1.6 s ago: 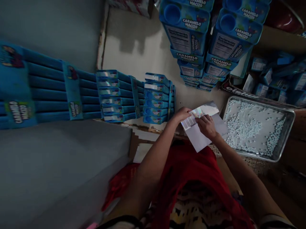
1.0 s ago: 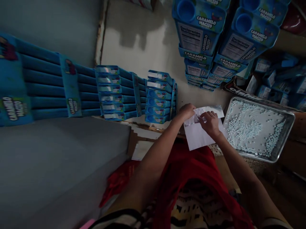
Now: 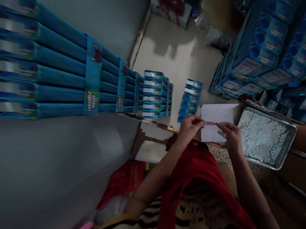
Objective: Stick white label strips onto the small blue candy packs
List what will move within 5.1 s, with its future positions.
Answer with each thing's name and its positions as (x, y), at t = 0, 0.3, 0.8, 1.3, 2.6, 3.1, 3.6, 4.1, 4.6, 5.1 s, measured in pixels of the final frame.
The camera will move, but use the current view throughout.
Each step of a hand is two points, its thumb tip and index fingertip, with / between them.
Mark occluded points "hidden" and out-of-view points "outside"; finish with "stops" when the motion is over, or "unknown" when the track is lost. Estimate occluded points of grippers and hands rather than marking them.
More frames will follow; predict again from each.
white label backing sheet: (218, 122) (218, 122) (218, 122) (218, 122) (218, 122) (218, 122) (218, 122) (215, 127) (212, 133) (211, 136)
white label strip: (210, 123) (187, 101) (188, 98) stops
left hand: (207, 121)/(203, 122) (182, 98)/(180, 100) (182, 95)/(181, 96) (182, 97)/(179, 93) (180, 104)/(179, 105) (179, 89)/(183, 85) (185, 87)/(183, 82) (220, 108)/(222, 106) (212, 119)/(211, 117) (212, 118)/(211, 118)
right hand: (217, 123)/(218, 125) (193, 101)/(195, 104) (193, 98)/(195, 101) (198, 94)/(205, 98) (191, 106)/(199, 106) (192, 105)/(201, 100) (192, 105)/(198, 96) (223, 114)/(221, 116) (216, 128)/(215, 125) (217, 124)/(213, 119)

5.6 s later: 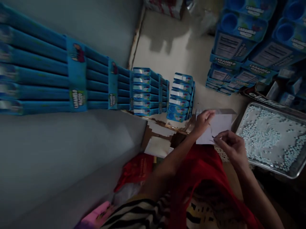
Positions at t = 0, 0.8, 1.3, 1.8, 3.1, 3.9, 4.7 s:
white label backing sheet: (215, 126) (206, 124) stops
bundle of six blue candy packs: (180, 97) (180, 97) (180, 97) (180, 97) (180, 97) (180, 97) (119, 83)
white label strip: (178, 94) (178, 94) (178, 94) (178, 94) (178, 94) (178, 94) (114, 77)
white label strip: (176, 102) (176, 102) (176, 102) (176, 102) (176, 102) (176, 102) (116, 94)
white label strip: (211, 132) (172, 111) (175, 109) (178, 108) (175, 108) (175, 108) (118, 107)
white label strip: hidden hidden hidden hidden (170, 116) (177, 116) (124, 120)
left hand: (213, 111)/(216, 112) (164, 108)/(165, 111) (167, 106)/(169, 108) (172, 106)/(170, 107) (165, 113)/(162, 116) (173, 112)/(173, 111) (101, 93)/(120, 82)
right hand: (213, 137)/(215, 138) (174, 110)/(178, 114) (177, 108)/(180, 112) (178, 108)/(185, 109) (176, 115)/(181, 116) (176, 116)/(190, 113) unknown

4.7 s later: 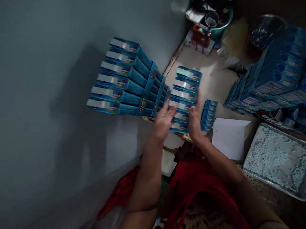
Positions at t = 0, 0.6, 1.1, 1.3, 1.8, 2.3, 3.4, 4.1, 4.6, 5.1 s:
white label backing sheet: (229, 138) (232, 139) (228, 142) (225, 142) (225, 144) (221, 148) (222, 144) (226, 143) stops
bundle of six blue candy packs: (184, 99) (171, 98) stops
white label strip: (181, 94) (169, 93) stops
white label strip: (179, 106) (166, 102) stops
white label strip: (178, 116) (165, 110) stops
white label strip: (177, 126) (163, 119) stops
white label strip: hidden hidden hidden hidden hidden hidden hidden (235, 126) (207, 101) (207, 101)
left hand: (176, 105)/(178, 97) (209, 133)/(215, 127) (229, 135)/(227, 130) (222, 133)/(222, 131) (226, 129)/(225, 129) (225, 131)/(224, 132) (227, 129)/(226, 130) (234, 123)/(228, 124) (204, 99)/(202, 101) (204, 100)/(202, 101)

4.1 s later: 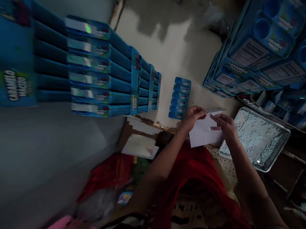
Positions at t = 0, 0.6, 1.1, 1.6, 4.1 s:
white label strip: (209, 115) (180, 81) stops
left hand: (208, 111)/(204, 112) (175, 78)/(173, 80) (176, 78)/(174, 80) (174, 79)/(170, 79) (209, 108)/(208, 103)
right hand: (213, 117)/(214, 120) (185, 80)/(186, 84) (185, 80)/(187, 83) (189, 80)/(194, 85) (220, 115)/(226, 115)

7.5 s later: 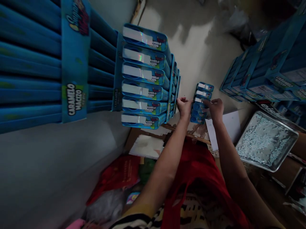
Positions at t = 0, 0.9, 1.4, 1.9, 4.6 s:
left hand: (192, 98)/(189, 98) (192, 105)/(190, 108) (192, 104)/(189, 106) unknown
right hand: (204, 99)/(211, 102) (204, 106)/(211, 106) (202, 105)/(208, 104) (207, 109)/(212, 107) (213, 143)/(211, 138)

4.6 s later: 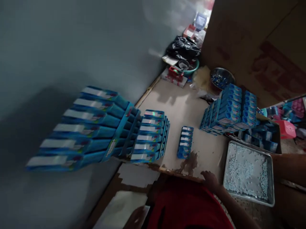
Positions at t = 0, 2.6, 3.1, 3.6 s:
large white label sheet: hidden (214, 100) (228, 98) (267, 158)
right hand: (203, 180)/(201, 175) (224, 96)/(229, 94) (236, 90)/(235, 91) (281, 163)/(275, 162)

